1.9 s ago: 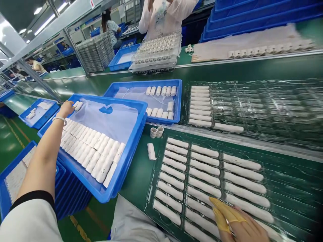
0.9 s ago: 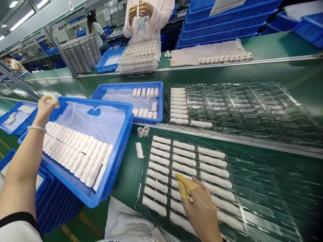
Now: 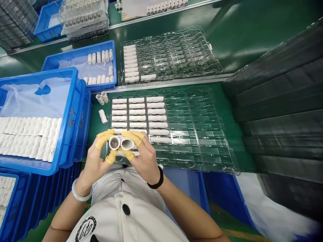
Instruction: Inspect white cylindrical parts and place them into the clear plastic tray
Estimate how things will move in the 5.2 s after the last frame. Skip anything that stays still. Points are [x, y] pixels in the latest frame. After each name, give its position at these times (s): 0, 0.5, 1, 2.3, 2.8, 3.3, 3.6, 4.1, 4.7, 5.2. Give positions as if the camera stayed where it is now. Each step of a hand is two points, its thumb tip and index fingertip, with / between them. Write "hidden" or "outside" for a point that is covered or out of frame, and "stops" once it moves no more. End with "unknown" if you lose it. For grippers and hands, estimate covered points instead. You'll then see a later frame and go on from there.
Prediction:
white cylindrical part: [115, 143] [112, 143] [112, 146] [117, 155] [112, 147] [117, 138] [118, 140] [118, 140] [117, 140] [121, 147]
white cylindrical part: [127, 145] [124, 145] [126, 146] [134, 139] [133, 141] [136, 138] [140, 146] [139, 142] [139, 144] [140, 145]
left hand: [115, 149]/[115, 137] [111, 147]/[112, 135] [114, 147]/[114, 139] [118, 158]/[122, 147] [112, 143]/[115, 136] [110, 135]/[119, 131] [116, 136]/[122, 130] [115, 130]/[125, 135] [117, 131]/[123, 135] [121, 140]/[126, 138]
right hand: [122, 145]/[119, 135] [120, 145]/[116, 135] [120, 145]/[123, 141] [135, 130]/[131, 134] [133, 131]/[129, 134] [135, 131]/[131, 135] [138, 128]/[134, 134] [142, 127]/[127, 130] [141, 126]/[131, 137] [142, 126]/[127, 133]

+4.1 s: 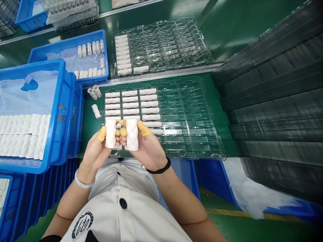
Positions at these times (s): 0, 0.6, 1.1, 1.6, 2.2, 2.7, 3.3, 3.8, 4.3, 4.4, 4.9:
white cylindrical part: [111, 133] [110, 134] [113, 139] [109, 133] [111, 133] [110, 132] [110, 132] [112, 135] [116, 134] [118, 133] [152, 139]
white cylindrical part: [132, 134] [132, 135] [133, 137] [132, 138] [134, 137] [134, 135] [135, 135] [138, 136] [138, 134] [142, 134] [192, 132]
left hand: [107, 124]/[118, 128] [109, 124]/[115, 128] [112, 132]/[118, 131] [105, 122]/[116, 125] [107, 122]/[116, 128] [104, 121]/[116, 128] [105, 121]/[118, 124] [106, 123]/[118, 126] [115, 124]/[121, 130] [114, 123]/[123, 128] [150, 141]/[151, 132]
right hand: [134, 119]/[119, 123] [132, 118]/[123, 130] [134, 118]/[119, 126] [131, 121]/[123, 131] [135, 119]/[125, 130] [135, 117]/[123, 121] [137, 118]/[125, 122] [136, 122]/[129, 124] [139, 124]/[129, 119] [140, 127]/[133, 122] [187, 130]/[185, 124]

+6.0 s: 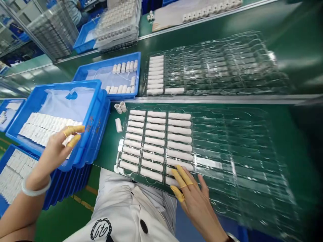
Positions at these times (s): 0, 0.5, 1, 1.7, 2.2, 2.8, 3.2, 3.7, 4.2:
white cylindrical part: [173, 182] [182, 192] stops
white cylindrical part: hidden hidden [51, 163] [124, 159] [125, 161] [120, 159] [127, 174] [121, 154] [127, 153]
white cylindrical part: hidden hidden [63, 153] [136, 170] [137, 170] [138, 164] [138, 162] [146, 160] [147, 159]
left hand: [79, 137]/[84, 129] [86, 127]/[86, 129] [45, 149]/[46, 142] [130, 165]/[132, 154] [126, 161]/[131, 150] [125, 164]/[127, 153] [130, 183]/[136, 169] [118, 144]/[127, 148] [121, 146]/[132, 148]
right hand: [175, 184]/[171, 170] [154, 163]/[147, 156] [127, 158]/[121, 146] [132, 171]/[131, 157] [132, 167]/[128, 153] [132, 164]/[130, 151] [138, 162]/[132, 150] [148, 149]/[140, 152] [149, 152]/[141, 153]

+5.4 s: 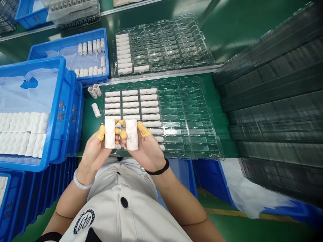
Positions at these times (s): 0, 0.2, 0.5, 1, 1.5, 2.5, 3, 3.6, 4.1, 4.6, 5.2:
white cylindrical part: [110, 133] [110, 133] [112, 134] [114, 134] [116, 133] [117, 135] [118, 136] [119, 136] [117, 132] [124, 129] [172, 97]
white cylindrical part: [132, 134] [131, 134] [132, 135] [135, 138] [135, 134] [141, 137] [138, 138] [135, 137] [140, 136] [142, 131] [177, 100]
left hand: [104, 122]/[118, 127] [104, 124]/[117, 126] [110, 125]/[117, 128] [111, 123]/[120, 133] [112, 123]/[118, 126] [112, 122]/[121, 132] [114, 124]/[120, 129] [117, 126]/[119, 130] [110, 121]/[122, 127] [114, 121]/[122, 128] [128, 128]/[128, 122]
right hand: [135, 118]/[120, 123] [134, 121]/[120, 123] [131, 121]/[122, 126] [134, 123]/[124, 127] [136, 118]/[124, 120] [139, 120]/[127, 124] [136, 122]/[127, 124] [142, 120]/[126, 119] [140, 123]/[132, 121] [137, 124]/[130, 122] [161, 103]/[165, 96]

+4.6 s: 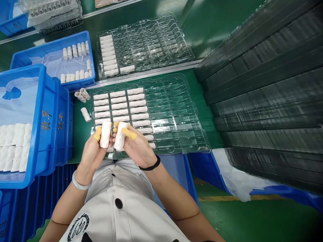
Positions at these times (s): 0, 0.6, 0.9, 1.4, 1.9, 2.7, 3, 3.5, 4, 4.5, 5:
white cylindrical part: [105, 134] [152, 98] [151, 86] [151, 94] [154, 95] stops
white cylindrical part: [121, 136] [159, 100] [154, 83] [150, 89] stops
white cylindrical part: hidden hidden hidden hidden hidden outside [88, 144] [98, 141] [98, 141] [97, 140] [102, 138]
white cylindrical part: hidden hidden hidden hidden hidden [13, 157] [99, 148] [110, 142] [111, 142] [110, 140] [116, 135]
left hand: [101, 125]/[110, 131] [116, 131]/[116, 125] [105, 142]/[107, 136] outside [36, 134]/[32, 131] [9, 153]/[24, 133] [98, 142]/[95, 132] [100, 146]/[101, 133] [99, 146]/[101, 132] [98, 144]/[99, 132] [94, 131]/[100, 131]
right hand: [121, 127]/[116, 125] [147, 103]/[149, 95] [157, 89]/[151, 88] [153, 97]/[149, 88] [148, 105]/[144, 99] [122, 135]/[116, 130] [96, 148]/[94, 143] [107, 145]/[105, 136] [108, 143]/[105, 134] [102, 147]/[105, 137] [114, 124]/[111, 131]

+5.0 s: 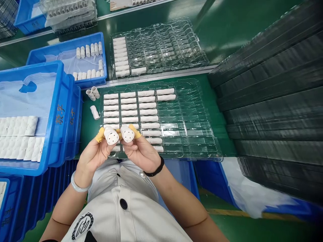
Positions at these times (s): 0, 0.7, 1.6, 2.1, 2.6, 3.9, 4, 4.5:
left hand: [104, 129]/[111, 129] [104, 131]/[112, 127] [105, 124]/[114, 123] [106, 123]/[115, 126] [106, 122]/[115, 125] [106, 122]/[115, 128] [105, 122]/[114, 126] [107, 124]/[114, 126]
right hand: [125, 123]/[123, 129] [125, 124]/[122, 129] [130, 127]/[123, 135] [130, 121]/[124, 129] [131, 121]/[120, 124] [131, 122]/[120, 121] [131, 122]/[122, 122] [130, 123]/[124, 125]

